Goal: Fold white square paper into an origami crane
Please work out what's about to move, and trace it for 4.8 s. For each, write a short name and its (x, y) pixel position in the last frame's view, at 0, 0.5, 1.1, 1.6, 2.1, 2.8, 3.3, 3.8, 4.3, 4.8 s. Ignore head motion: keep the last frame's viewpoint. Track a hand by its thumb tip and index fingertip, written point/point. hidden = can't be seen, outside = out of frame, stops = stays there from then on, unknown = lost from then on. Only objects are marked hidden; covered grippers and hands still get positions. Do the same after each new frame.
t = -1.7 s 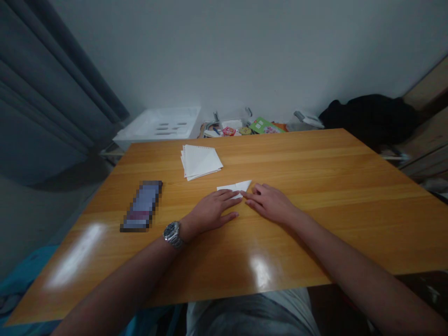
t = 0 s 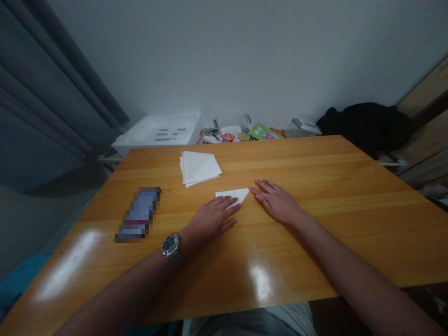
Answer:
folded white origami paper: (234, 195) (229, 192) (230, 196) (230, 194) (235, 200) (243, 210) (247, 213) (242, 201) stops
left hand: (237, 221)/(241, 207) (235, 219)/(236, 204) (234, 211)/(236, 204) (233, 209)/(235, 204) (233, 200)/(232, 201) (230, 197)/(225, 200) (234, 207)/(234, 196) (239, 223)/(243, 209) (239, 230)/(244, 209) (240, 233)/(244, 208)
right hand: (257, 197)/(250, 188) (255, 201)/(248, 192) (248, 211)/(242, 208) (249, 206)/(244, 209) (243, 207)/(242, 204) (244, 206)/(242, 201) (245, 205)/(242, 202) (246, 199)/(243, 192) (245, 210)/(238, 194) (248, 211)/(240, 195)

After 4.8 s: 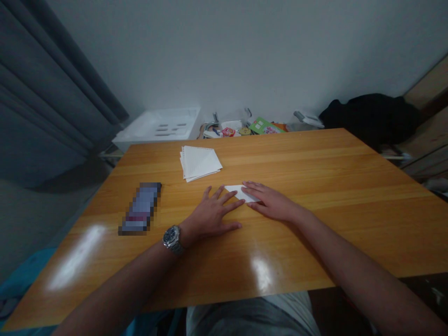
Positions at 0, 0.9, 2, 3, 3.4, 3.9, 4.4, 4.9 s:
left hand: (241, 226)/(245, 202) (235, 203)/(232, 200) (240, 219)/(243, 211) (241, 221)/(246, 209) (242, 222)/(247, 209) (241, 222)/(247, 209) (241, 222)/(246, 208) (237, 217)/(241, 202)
right hand: (249, 205)/(240, 190) (245, 211)/(242, 201) (252, 193)/(248, 193) (248, 194)/(249, 193) (247, 193)/(249, 192) (247, 193)/(249, 192) (247, 191)/(248, 189) (248, 207)/(241, 195)

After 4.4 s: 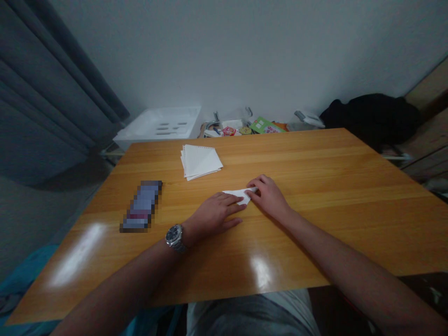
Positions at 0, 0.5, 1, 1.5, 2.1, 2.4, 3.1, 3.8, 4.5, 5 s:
folded white origami paper: (241, 195) (236, 188) (236, 189) (237, 188) (235, 190) (236, 189) (234, 187) (237, 194) (236, 199) (236, 198)
left hand: (241, 220)/(247, 207) (237, 215)/(242, 200) (237, 217)/(241, 201) (237, 216)/(241, 201) (237, 217)/(242, 201) (237, 217)/(241, 202) (237, 213)/(240, 196) (235, 212)/(236, 197) (235, 208)/(238, 195) (235, 206)/(237, 198)
right hand: (247, 190)/(248, 188) (248, 205)/(241, 194) (253, 197)/(246, 187) (258, 188)/(254, 180) (250, 208)/(241, 194) (256, 194)/(250, 184) (255, 195)/(251, 187) (248, 200)/(240, 190) (245, 204)/(240, 201) (245, 204)/(240, 202)

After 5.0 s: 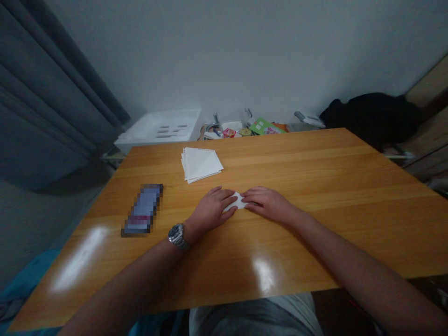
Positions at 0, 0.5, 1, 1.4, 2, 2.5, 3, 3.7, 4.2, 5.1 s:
left hand: (236, 208)/(239, 200) (236, 207)/(238, 201) (235, 204)/(234, 203) (235, 209)/(237, 204) (235, 207)/(237, 204) (236, 206)/(236, 203) (238, 207)/(235, 204) (230, 197)/(232, 196) stops
right hand: (247, 207)/(242, 204) (246, 204)/(242, 203) (245, 201)/(242, 203) (244, 206)/(241, 204) (245, 204)/(242, 204) (245, 201)/(242, 202) (244, 200)/(243, 201) (249, 200)/(244, 189) (241, 206)/(239, 201) (241, 204)/(238, 199)

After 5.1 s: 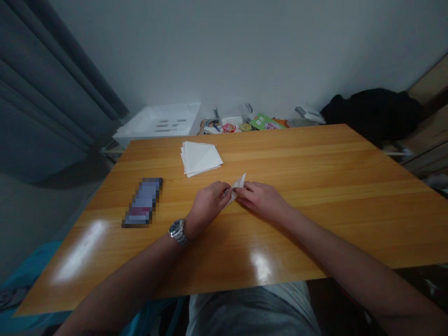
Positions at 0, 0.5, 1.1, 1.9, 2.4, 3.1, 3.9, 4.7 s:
folded white origami paper: (237, 189) (235, 195) (235, 195) (233, 199) (235, 197) (233, 200) (234, 199) (235, 204)
left hand: (231, 192)/(230, 194) (237, 197)/(236, 192) (237, 196)/(239, 188) (232, 194)/(238, 192) (232, 193)/(239, 189) (230, 184)/(235, 188) (236, 193)/(230, 183) (234, 189)/(231, 194)

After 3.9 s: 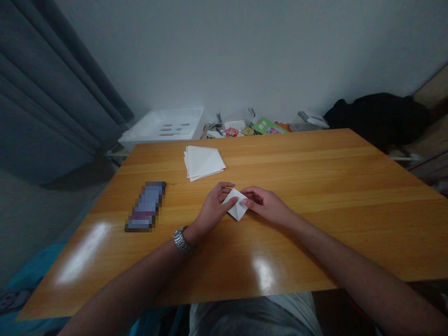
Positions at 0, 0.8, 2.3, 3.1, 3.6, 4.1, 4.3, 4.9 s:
folded white origami paper: (237, 203) (238, 209) (242, 212) (242, 214) (238, 212) (242, 202) stops
left hand: (238, 198)/(233, 187) (237, 194)/(234, 198) (241, 197)/(238, 201) (240, 199)/(237, 203) (237, 196)/(235, 199) (236, 195)/(234, 197) (239, 199)/(236, 201) (237, 198)/(235, 201)
right hand: (243, 201)/(240, 197) (243, 202)/(241, 202) (244, 201)/(244, 204) (244, 202)/(243, 205) (245, 204)/(245, 208) (250, 196)/(251, 200) (248, 196)/(246, 197) (249, 194)/(245, 188)

